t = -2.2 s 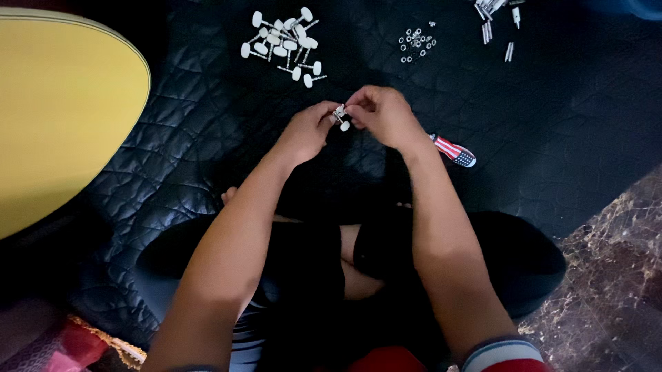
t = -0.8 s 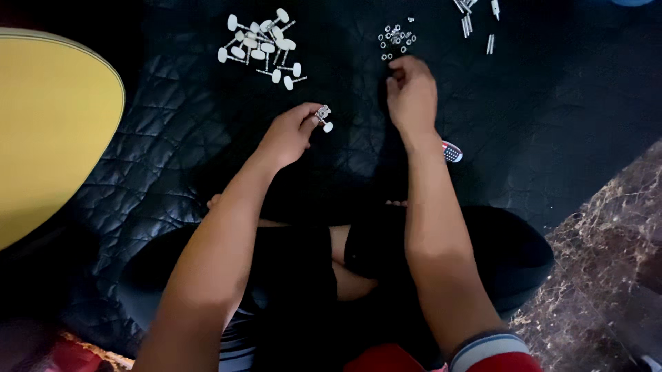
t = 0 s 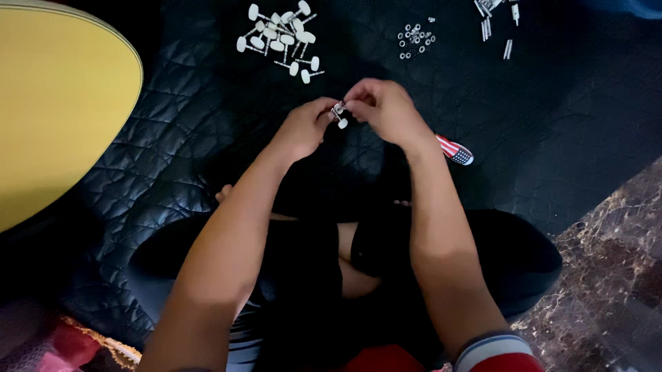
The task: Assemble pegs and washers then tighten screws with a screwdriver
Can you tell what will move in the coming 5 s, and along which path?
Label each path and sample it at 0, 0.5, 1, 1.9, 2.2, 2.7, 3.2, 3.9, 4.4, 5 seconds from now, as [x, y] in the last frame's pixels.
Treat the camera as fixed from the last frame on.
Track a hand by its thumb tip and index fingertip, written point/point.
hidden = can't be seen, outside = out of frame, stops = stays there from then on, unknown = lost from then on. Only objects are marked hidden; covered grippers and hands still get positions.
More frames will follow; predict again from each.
American flag screwdriver: [452, 149] [452, 149] [452, 149] [452, 149] [452, 149] [452, 149] [421, 148] [381, 146] [364, 132] [364, 131]
right hand: [348, 106]/[345, 102] [337, 111]/[338, 108] [339, 111]/[340, 108] [339, 109]/[338, 109] [340, 108]/[339, 109] [336, 107]/[342, 114] [383, 95]/[388, 93] [380, 170]/[383, 133] [367, 146]/[359, 129] [367, 142]/[361, 124]

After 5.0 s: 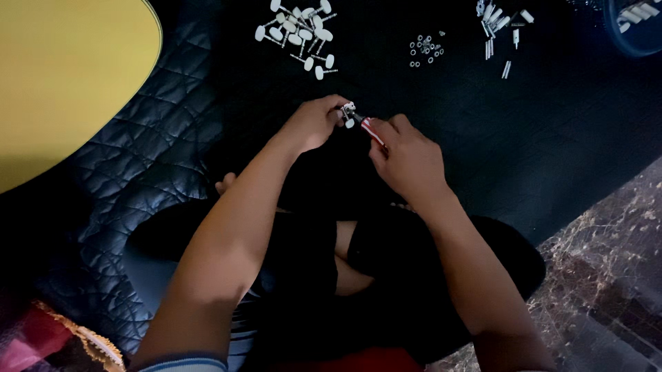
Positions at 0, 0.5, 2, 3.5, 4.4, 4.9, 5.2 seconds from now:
American flag screwdriver: [372, 129] [372, 129] [367, 113] [379, 125] [381, 124] [378, 118] [378, 119]
right hand: [374, 140]/[370, 123] [376, 141]/[370, 124] [358, 115]/[365, 101] [383, 136]/[385, 118] [383, 131]/[386, 116] [381, 124]/[382, 111] [384, 133]/[384, 113]

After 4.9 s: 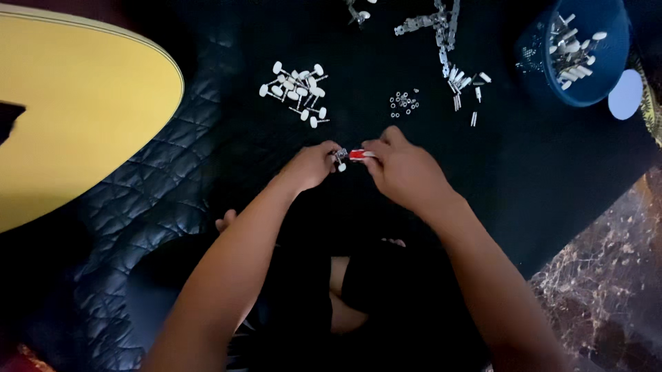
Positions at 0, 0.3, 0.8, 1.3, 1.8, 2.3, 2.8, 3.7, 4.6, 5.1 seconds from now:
metal tuner plate with white peg: [339, 156] [339, 155] [338, 152] [345, 145] [347, 127] [348, 115] [342, 109] [340, 107] [346, 109] [349, 110]
American flag screwdriver: [363, 155] [362, 155] [358, 151] [370, 151] [383, 146] [386, 145] [380, 147] [375, 149] [374, 156] [377, 157]
left hand: [331, 159]/[340, 151] [332, 157]/[344, 153] [330, 156]/[341, 153] [338, 150]/[347, 146] [340, 131]/[350, 119] [337, 123]/[348, 102] [332, 116]/[342, 92] [328, 117]/[342, 87] [330, 119]/[349, 91] [334, 120]/[353, 93]
right hand: [366, 161]/[367, 151] [369, 169]/[368, 153] [365, 149]/[370, 144] [372, 164]/[375, 150] [385, 161]/[397, 140] [389, 166]/[403, 145] [388, 166]/[399, 143] [374, 168]/[387, 145] [389, 161]/[373, 159] [387, 165]/[388, 151]

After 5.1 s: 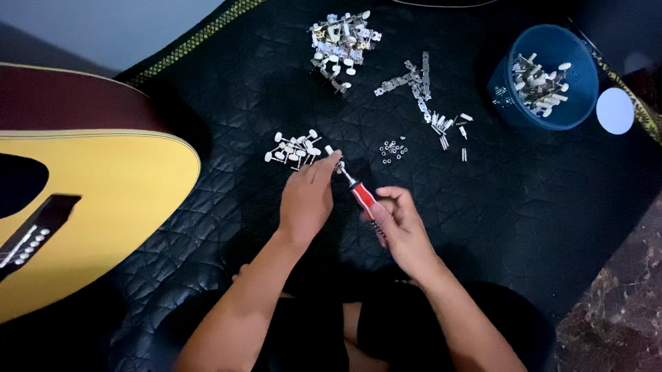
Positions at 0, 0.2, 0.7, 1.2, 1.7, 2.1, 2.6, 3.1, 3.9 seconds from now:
metal tuner plate with white peg: [338, 164] [337, 165] [338, 166] [341, 169] [347, 172] [371, 193] [378, 202] [375, 200] [350, 170]
American flag screwdriver: [366, 202] [371, 198] [370, 201] [365, 206] [370, 205] [410, 185] [413, 190] [412, 191] [388, 207]
left hand: [326, 174]/[339, 150] [326, 177]/[337, 151] [327, 179]/[337, 152] [331, 178]/[343, 155] [338, 180]/[347, 159] [361, 197]/[374, 182] [370, 213]/[381, 184] [368, 210]/[383, 186] [340, 180]/[351, 155]
right hand: [375, 207]/[376, 195] [368, 213]/[379, 196] [367, 215]/[373, 195] [358, 225]/[368, 197] [372, 215]/[368, 196] [387, 195]/[398, 188] [387, 201]/[401, 188] [390, 200]/[406, 188] [383, 217]/[384, 199]

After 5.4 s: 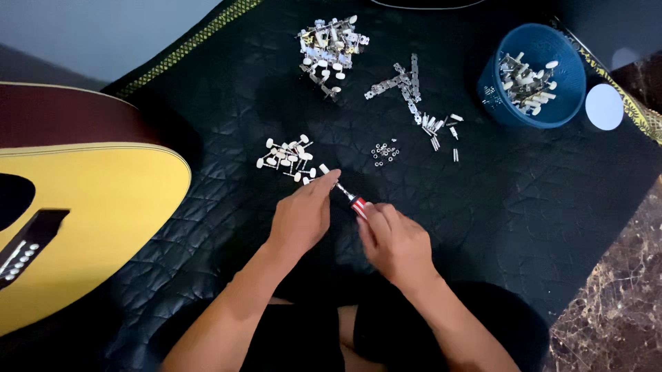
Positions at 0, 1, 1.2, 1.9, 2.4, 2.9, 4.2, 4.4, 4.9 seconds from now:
metal tuner plate with white peg: [331, 179] [331, 187] [332, 186] [320, 168] [347, 187] [351, 191] [335, 175] [323, 176] [321, 169]
American flag screwdriver: [360, 208] [364, 217] [364, 216] [377, 203] [369, 228] stops
left hand: [325, 194]/[338, 170] [327, 201]/[337, 179] [326, 202]/[336, 179] [316, 177]/[322, 158] [338, 195]/[349, 176] [343, 199]/[353, 178] [327, 192]/[335, 194] [320, 187]/[323, 198] [317, 184]/[326, 183]
right hand: [360, 220]/[365, 209] [356, 225]/[362, 215] [357, 225]/[364, 215] [379, 216]/[377, 196] [367, 198]/[358, 195] [359, 204]/[362, 201] [379, 209]/[396, 200] stops

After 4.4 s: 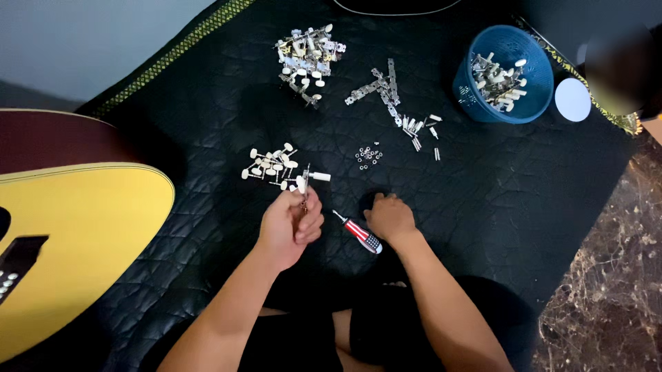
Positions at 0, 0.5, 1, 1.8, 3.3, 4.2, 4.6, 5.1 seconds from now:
metal tuner plate with white peg: [307, 184] [306, 178] [283, 157] [247, 143] outside outside outside [350, 303]
white-headed tuning peg: [296, 181] [296, 181] [296, 181] [296, 181] outside outside outside [359, 321]
left hand: [305, 196]/[309, 206] [303, 192]/[311, 191] [281, 176]/[291, 171] [252, 165]/[260, 155] outside outside outside [344, 323]/[352, 328]
right hand: [367, 213]/[382, 201] [366, 213]/[382, 204] [365, 212]/[381, 203] [300, 185]/[300, 174] outside outside outside [362, 330]/[364, 318]

